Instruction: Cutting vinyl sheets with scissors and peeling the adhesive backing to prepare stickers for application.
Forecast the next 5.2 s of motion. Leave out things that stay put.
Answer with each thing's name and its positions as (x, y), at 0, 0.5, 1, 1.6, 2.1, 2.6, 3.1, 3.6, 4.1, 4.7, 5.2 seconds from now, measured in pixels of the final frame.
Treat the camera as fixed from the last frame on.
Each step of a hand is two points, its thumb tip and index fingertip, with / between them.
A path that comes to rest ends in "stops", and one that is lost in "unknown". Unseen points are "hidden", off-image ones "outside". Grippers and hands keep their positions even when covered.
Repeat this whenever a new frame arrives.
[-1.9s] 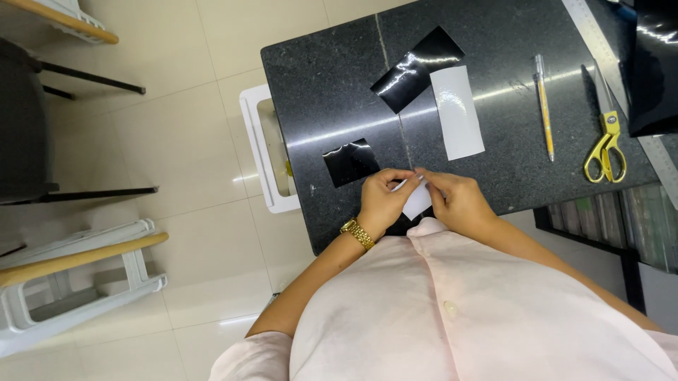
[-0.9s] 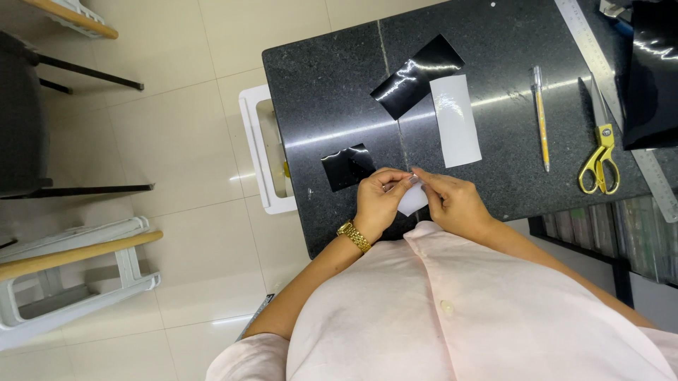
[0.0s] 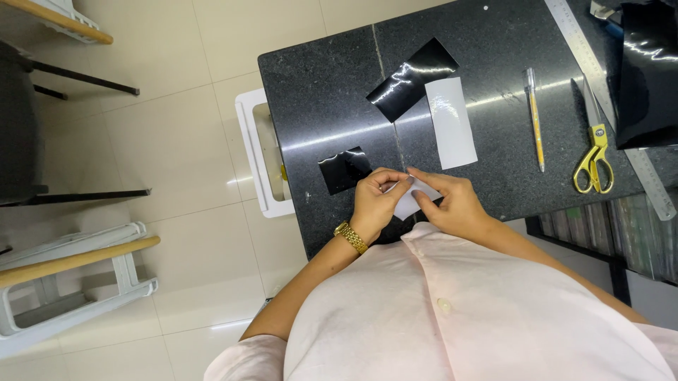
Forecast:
clear adhesive film: (413, 197) (405, 178) (431, 187) (426, 180) (382, 184) (350, 179) (346, 173) (344, 173) (344, 171) stops
white film backing paper: (415, 198) (418, 176) (520, 141) (551, 155) stops
left hand: (409, 181)/(408, 175) (414, 187)/(412, 183) (412, 195)/(411, 197) (411, 194)/(408, 187) (363, 201)/(360, 192) (330, 189)/(325, 187) (325, 181)/(320, 176) stops
right hand: (418, 192)/(409, 172) (440, 164)/(433, 160) (554, 124)/(548, 122) (434, 188)/(437, 192) (408, 176)/(409, 169) (372, 172)/(373, 166) (371, 168)/(370, 160) stops

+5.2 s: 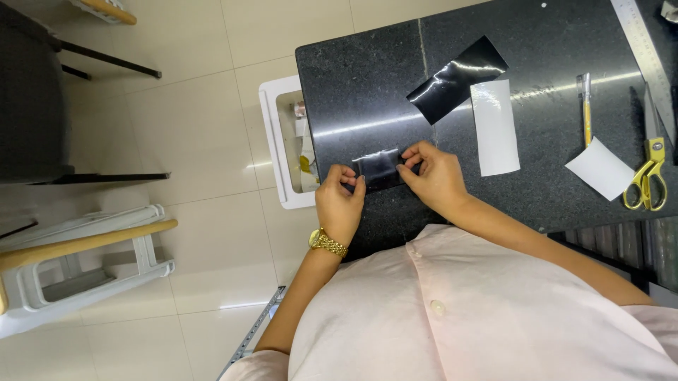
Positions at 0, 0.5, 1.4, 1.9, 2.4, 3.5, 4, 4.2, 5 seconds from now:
small black vinyl piece: (377, 169) (390, 168) (395, 169) (395, 169) (395, 169) (395, 169) (380, 177) stops
clear adhesive film: (377, 168) (391, 168) hidden hidden hidden hidden hidden hidden hidden
orange and black squeegee: hidden hidden hidden hidden hidden hidden (409, 146) (399, 150) (415, 164)
left hand: (360, 181)/(353, 177) (382, 187)/(380, 173) (406, 190)/(387, 154) (408, 193)/(393, 164) (402, 186)/(382, 154) (388, 191)/(372, 169) (380, 194)/(362, 175) (377, 196)/(362, 177) (374, 204)/(365, 177)
right hand: (403, 169)/(405, 159) (409, 162)/(409, 148) (591, 143)/(622, 113) outside outside unknown

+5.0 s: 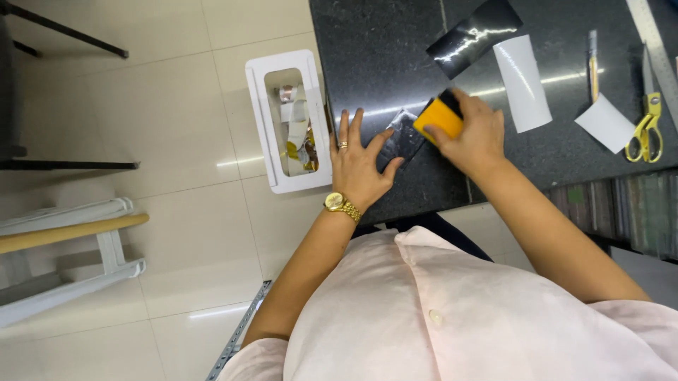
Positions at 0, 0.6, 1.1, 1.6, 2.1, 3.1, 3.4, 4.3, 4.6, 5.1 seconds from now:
orange and black squeegee: (440, 119) (429, 147) (424, 163) (438, 117) (399, 125) (407, 110) (396, 92) (431, 111) (435, 110) (419, 112)
left hand: (399, 160)/(389, 133) (397, 162)/(387, 134) (396, 160)/(391, 133) (427, 202)/(425, 171) (420, 183)/(428, 166) (411, 183)/(420, 157) (418, 186)/(421, 155) (414, 185)/(421, 153) (411, 185)/(422, 153) (413, 191)/(420, 153)
right hand: (422, 135)/(443, 98) (423, 153)/(440, 115) (417, 168)/(430, 130) (425, 134)/(442, 90) (393, 141)/(389, 101) (403, 129)/(398, 85) (394, 111)/(392, 68) (427, 133)/(432, 95) (427, 133)/(432, 94) (410, 127)/(415, 85)

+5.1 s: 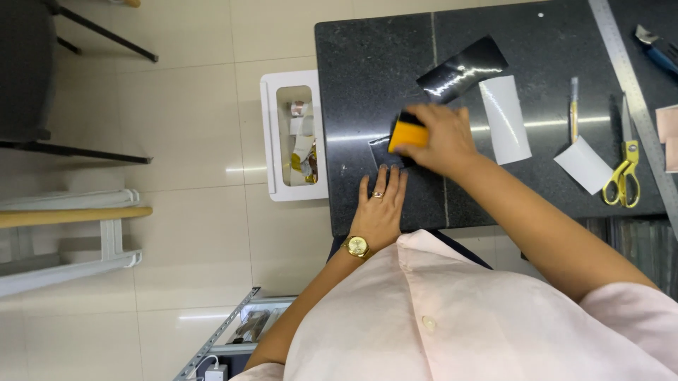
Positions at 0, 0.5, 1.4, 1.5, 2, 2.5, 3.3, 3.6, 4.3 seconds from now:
small black vinyl piece: (388, 153) (393, 153) (397, 153) (397, 153) (398, 153) (396, 155) (401, 160) (399, 161) (393, 157)
orange and black squeegee: (408, 134) (386, 117) (433, 147) (434, 150) (437, 155) (419, 141) (437, 145) (431, 138) (423, 159)
left hand: (396, 208)/(405, 173) (397, 227)/(403, 172) (403, 231)/(405, 170) (404, 231)/(406, 171) (403, 230)/(407, 172) (402, 228)/(406, 172) (387, 170)/(406, 154) (390, 181)/(393, 158) (389, 181)/(393, 156)
right hand: (399, 147)/(407, 109) (378, 136)/(380, 97) (427, 159)/(427, 122) (428, 164)/(427, 129) (429, 168)/(430, 132) (415, 158)/(413, 123) (422, 158)/(442, 122) (416, 150)/(439, 117) (408, 172)/(433, 144)

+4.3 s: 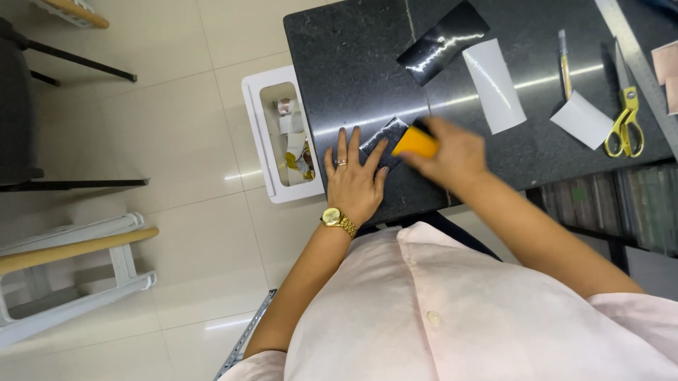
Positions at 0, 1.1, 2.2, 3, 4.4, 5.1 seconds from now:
small black vinyl piece: (385, 144) (383, 147) (378, 157) (392, 141) (407, 131) (403, 116)
white vinyl backing paper: hidden hidden hidden hidden (407, 132) (403, 116)
orange and black squeegee: (416, 141) (412, 132) (379, 129) (425, 90) (561, 90) (561, 90)
left hand: (385, 169)/(385, 143) (386, 171)/(375, 137) (384, 172)/(358, 130) (384, 170)/(379, 137) (398, 137)/(399, 139) (397, 148)/(396, 142)
right hand: (402, 157)/(424, 124) (402, 146)/(425, 111) (372, 148)/(374, 108) (411, 112)/(421, 69) (455, 143)/(446, 128) (408, 132)/(397, 126)

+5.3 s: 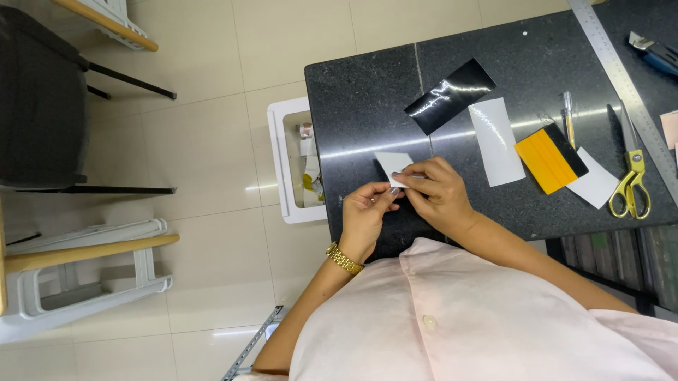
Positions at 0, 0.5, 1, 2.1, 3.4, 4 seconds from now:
small black vinyl piece: (394, 167) (385, 165) (388, 179) (393, 192) stops
white vinyl backing paper: (394, 166) (384, 163) (405, 169) (472, 153) (488, 149) (488, 149)
left hand: (396, 190)/(396, 185) (398, 187)/(395, 182) (375, 188)/(372, 190) (367, 195)/(370, 187) (369, 206)/(359, 184) (369, 204)/(361, 186)
right hand: (405, 181)/(395, 178) (400, 184)/(396, 174) (417, 161)/(411, 162) (487, 133)/(485, 126) (421, 191)/(416, 185) (433, 189)/(427, 182)

